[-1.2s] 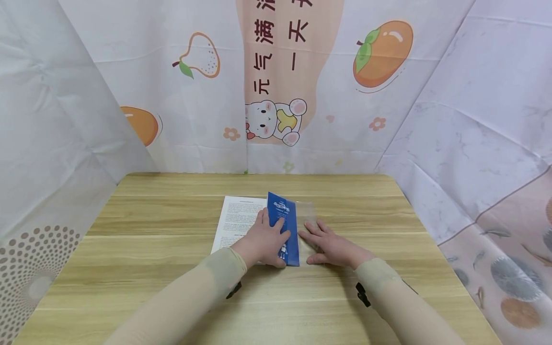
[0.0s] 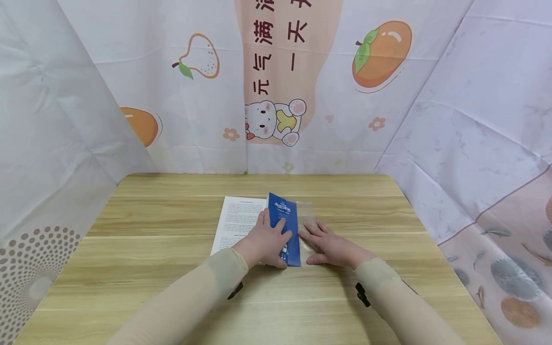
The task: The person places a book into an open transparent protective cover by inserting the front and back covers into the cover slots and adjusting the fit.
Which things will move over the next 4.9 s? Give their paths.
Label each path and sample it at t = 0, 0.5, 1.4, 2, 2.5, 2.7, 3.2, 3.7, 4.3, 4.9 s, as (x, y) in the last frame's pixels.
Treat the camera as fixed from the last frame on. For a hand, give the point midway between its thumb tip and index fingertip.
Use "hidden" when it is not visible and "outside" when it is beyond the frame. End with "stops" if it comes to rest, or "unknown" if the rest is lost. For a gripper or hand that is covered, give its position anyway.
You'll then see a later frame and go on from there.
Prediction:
left hand: (296, 251) (298, 242) (278, 210) (270, 221) (271, 226) (272, 226) (273, 225) (274, 225) stops

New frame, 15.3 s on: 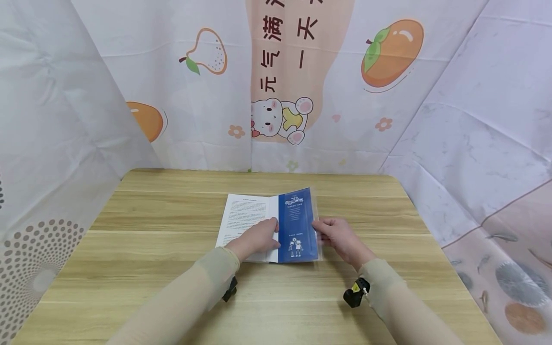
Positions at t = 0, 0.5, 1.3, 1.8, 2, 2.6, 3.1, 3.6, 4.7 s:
transparent book cover: (303, 225) (303, 225) (300, 225) (299, 225) (299, 225) (298, 223) (297, 221) (298, 219) (283, 216)
left hand: (283, 240) (283, 240) (283, 240) (281, 239) (282, 238) (284, 234) (296, 233) (301, 229) (289, 216)
right hand: (316, 227) (315, 229) (311, 228) (311, 228) (311, 228) (312, 226) (312, 223) (310, 218) (291, 219)

